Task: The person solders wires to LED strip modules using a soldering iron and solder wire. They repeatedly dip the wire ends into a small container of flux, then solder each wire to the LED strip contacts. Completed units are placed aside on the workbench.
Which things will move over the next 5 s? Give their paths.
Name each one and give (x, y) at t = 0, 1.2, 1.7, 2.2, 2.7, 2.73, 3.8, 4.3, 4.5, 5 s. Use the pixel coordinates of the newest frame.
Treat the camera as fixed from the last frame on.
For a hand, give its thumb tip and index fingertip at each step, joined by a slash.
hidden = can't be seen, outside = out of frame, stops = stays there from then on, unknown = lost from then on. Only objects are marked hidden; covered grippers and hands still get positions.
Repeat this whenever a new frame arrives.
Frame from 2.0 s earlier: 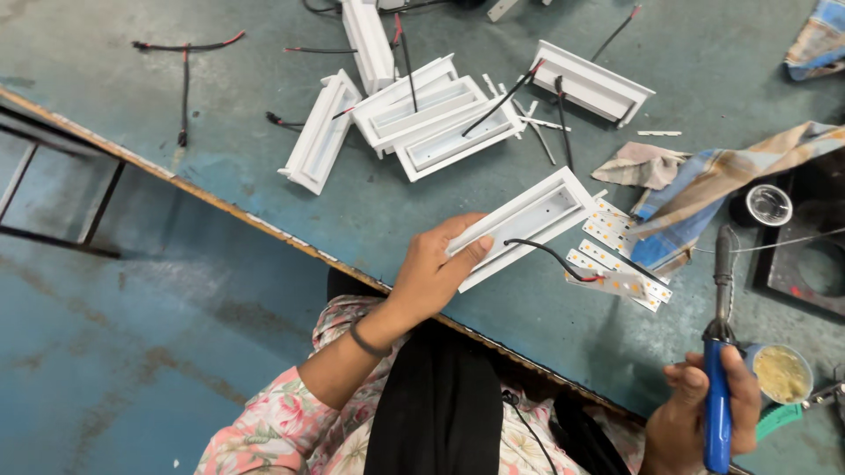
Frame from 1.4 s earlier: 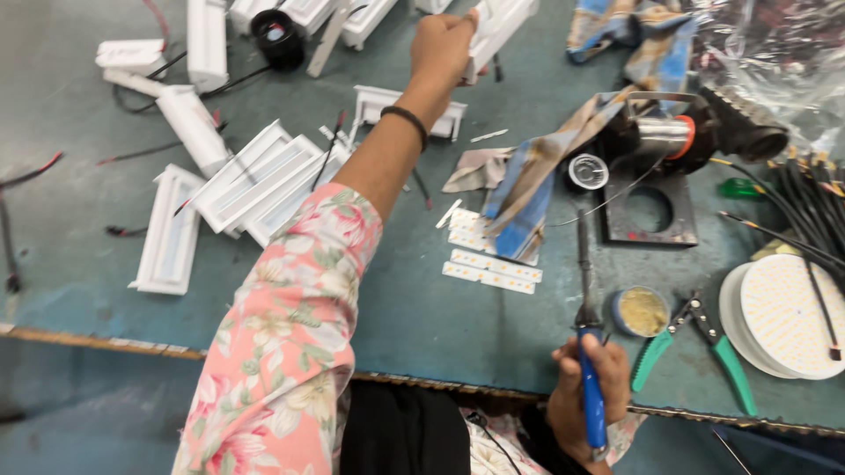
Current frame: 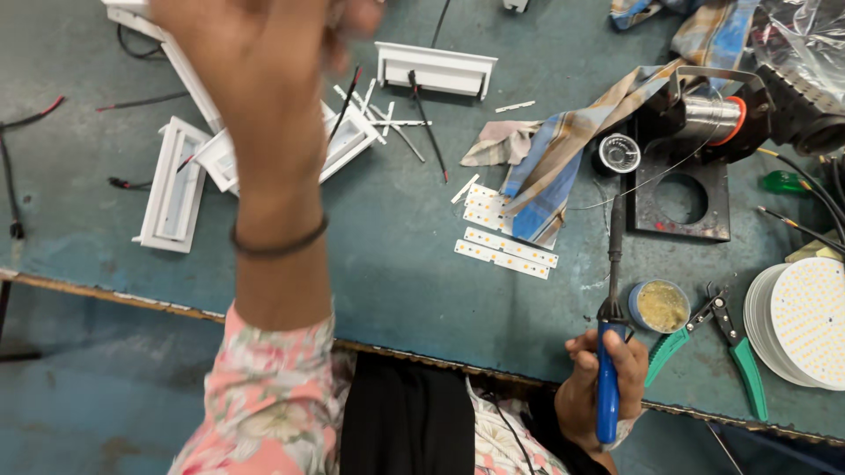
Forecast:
blue-handled soldering iron: (611, 323) (625, 332) (699, 352) (737, 321) (632, 313) (624, 314) (600, 313) (605, 312) (610, 312) (671, 327)
white light housing with cable: (338, 142) (347, 297) (363, 312) (361, 298) (378, 289) stops
small round flux container: (659, 306) (659, 306) (659, 306) (659, 306) (545, 322) (539, 323) (513, 330) (517, 328) (522, 329) (574, 325)
left hand: outside (388, 258)/(394, 254) (421, 304)/(421, 305) (447, 311)/(440, 307) (479, 315)/(475, 313) (480, 315)/(475, 314) (484, 312)/(467, 312) (483, 311)/(468, 311) (483, 311)/(469, 311) (474, 311)/(474, 306)
right hand: (584, 355)/(612, 339) (599, 361)/(621, 353) (654, 381)/(678, 368) (614, 327)/(702, 319) (529, 351)/(593, 332) (522, 354)/(584, 332) (501, 369)/(565, 337) (505, 364)/(570, 334) (509, 365)/(577, 338) (557, 353)/(638, 338)

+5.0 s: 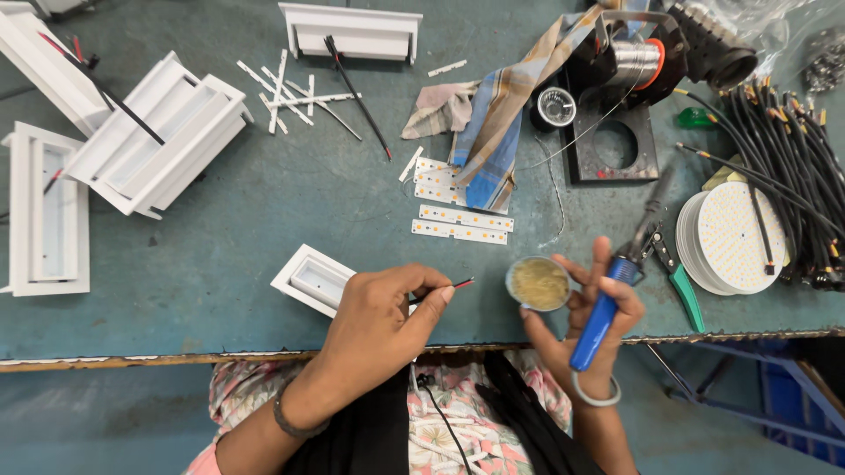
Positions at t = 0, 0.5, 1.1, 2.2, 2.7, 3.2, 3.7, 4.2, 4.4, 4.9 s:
blue-handled soldering iron: (625, 268) (671, 286) (404, 234) (508, 217) (508, 259) (500, 273) (495, 274) (580, 312) (620, 321) (624, 317)
white light housing with cable: (337, 290) (347, 274) (305, 316) (341, 244) stops
small round flux container: (539, 284) (578, 275) stops
white LED strip module: (459, 232) (459, 232) (459, 232) (452, 226) (442, 283) (440, 294) stops
left hand: (445, 292)/(444, 285) (370, 279)/(372, 266) (309, 260)/(320, 246) (411, 286)/(409, 276) (409, 295)/(403, 296) (413, 305)/(411, 302) stops
right hand: (526, 312)/(599, 285) (550, 307)/(624, 295) (376, 308)/(384, 269) (483, 272)/(485, 247) (469, 301)/(480, 287) (451, 308)/(478, 296) (449, 308)/(473, 298) (522, 327)/(559, 330) (578, 338)/(611, 333) (598, 352)/(643, 326)

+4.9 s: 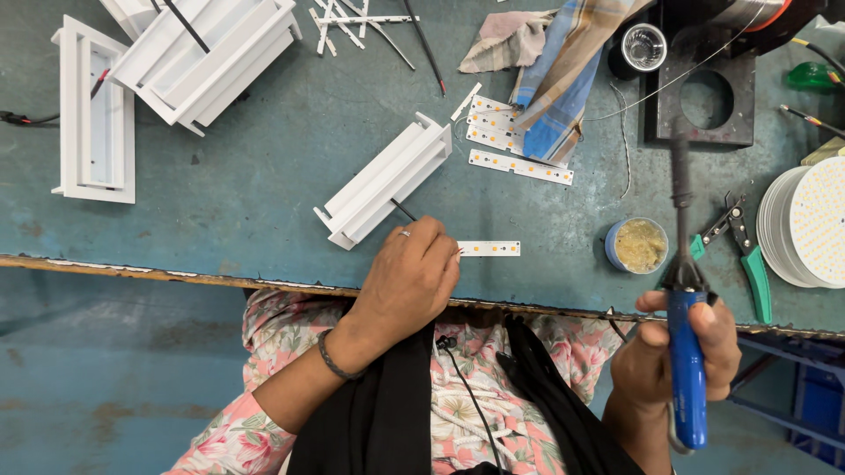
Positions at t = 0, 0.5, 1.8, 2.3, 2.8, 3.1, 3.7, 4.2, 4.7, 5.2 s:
blue-handled soldering iron: (685, 294) (632, 325) (572, 300) (580, 303) (565, 305) (642, 300) (714, 257) (710, 258) (722, 251) (748, 261)
right hand: (649, 328)/(706, 306) (661, 336)/(671, 313) (580, 300)/(606, 300) (593, 304)/(605, 296) (571, 304)/(583, 294) (664, 298)/(668, 287) (733, 255)/(738, 250) (732, 255)/(737, 249) (748, 246)/(749, 240) (777, 256)/(774, 249)

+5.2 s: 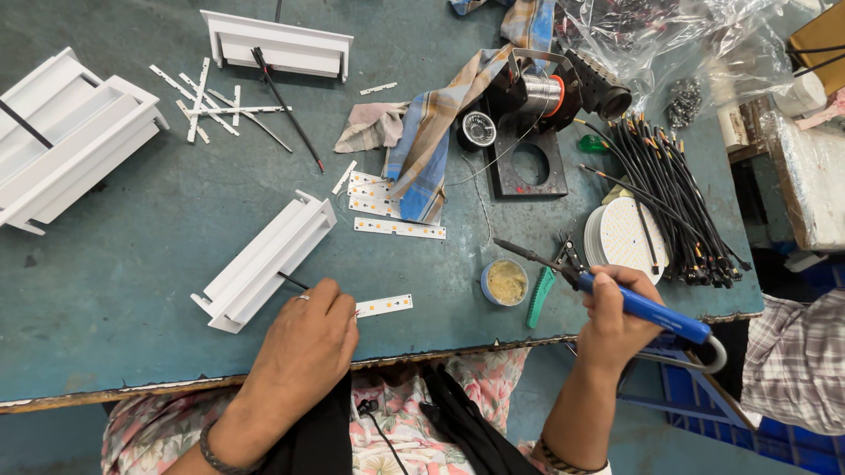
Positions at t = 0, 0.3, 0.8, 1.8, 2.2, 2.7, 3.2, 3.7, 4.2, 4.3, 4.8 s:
blue-handled soldering iron: (584, 281) (571, 275) (573, 278) (569, 303) (476, 338) (470, 334) (485, 332) (446, 290) (407, 269) (409, 266) (467, 296)
white LED strip module: (378, 306) (378, 306) (378, 306) (378, 306) (378, 306) (378, 306) (378, 306) (375, 304) (341, 330) (352, 326) (393, 311)
left hand: (354, 319)/(343, 321) (355, 320)/(344, 320) (357, 319)/(346, 322) (357, 319)/(352, 316) (359, 317)/(350, 316) (357, 318)/(352, 315) (358, 317)/(351, 316) (347, 318)/(343, 314) (342, 316)/(334, 317) (348, 312)/(341, 313) (372, 305)/(363, 304)
right hand: (600, 274)/(597, 270) (589, 270)/(585, 266) (593, 270)/(590, 267) (592, 299)/(575, 296) (489, 337)/(490, 323) (482, 331)/(485, 320) (502, 328)/(503, 314) (409, 312)/(425, 304) (367, 314)/(390, 285) (368, 317)/(393, 284) (418, 322)/(451, 308)

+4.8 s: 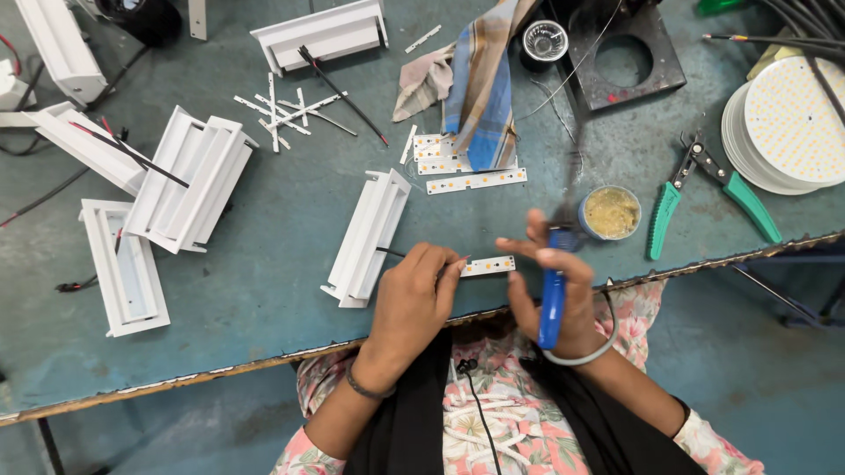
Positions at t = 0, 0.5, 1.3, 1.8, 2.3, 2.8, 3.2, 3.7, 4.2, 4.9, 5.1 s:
blue-handled soldering iron: (561, 237) (539, 228) (525, 232) (525, 233) (523, 233) (521, 235) (552, 252) (623, 272) (631, 280) (558, 288) (553, 287)
left hand: (461, 263)/(453, 263) (451, 268)/(448, 264) (450, 277)/(443, 277) (450, 276)/(439, 277) (450, 275)/(439, 277) (451, 278)/(435, 278) (448, 276)/(433, 278) (447, 275)/(433, 280) (448, 273)/(436, 277) stops
right hand: (514, 273)/(542, 254) (498, 270)/(520, 244) (489, 272)/(509, 244) (489, 271)/(509, 245) (489, 272)/(507, 245) (487, 272)/(506, 246) (507, 284)/(537, 266) (589, 287)/(609, 278) (665, 301)/(646, 272) (570, 288)/(564, 279) (562, 283)/(561, 278)

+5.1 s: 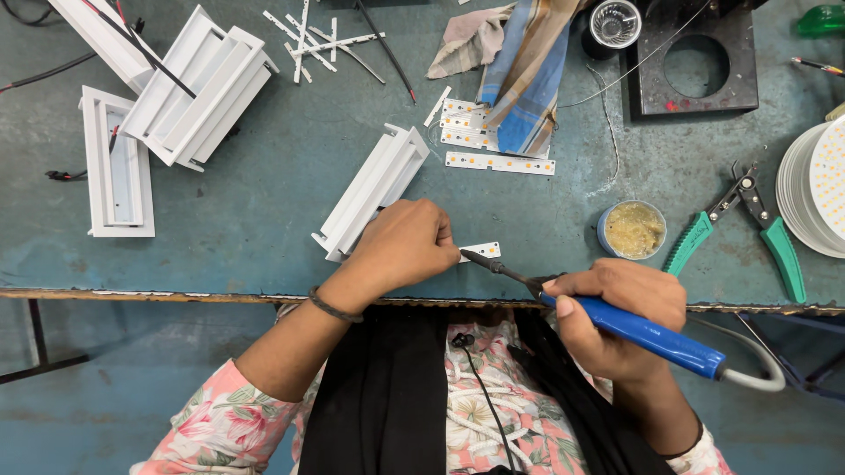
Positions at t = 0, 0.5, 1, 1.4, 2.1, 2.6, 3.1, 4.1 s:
blue-handled soldering iron: (552, 293) (557, 287) (554, 285) (743, 242) (717, 221) (564, 289) (547, 287) (673, 265)
left hand: (449, 251)/(438, 252) (449, 252)/(439, 252) (451, 253)/(438, 253) (446, 250)/(433, 252) (450, 252)/(436, 254) (451, 251)/(442, 251) (452, 252)/(440, 254) (424, 250)/(411, 206)
right hand: (562, 291)/(563, 285) (568, 282)/(572, 283) (577, 282)/(576, 278) (779, 233)/(764, 227) (754, 213)/(742, 207) (583, 288)/(585, 279) (561, 283)/(561, 279) (708, 289)/(702, 261)

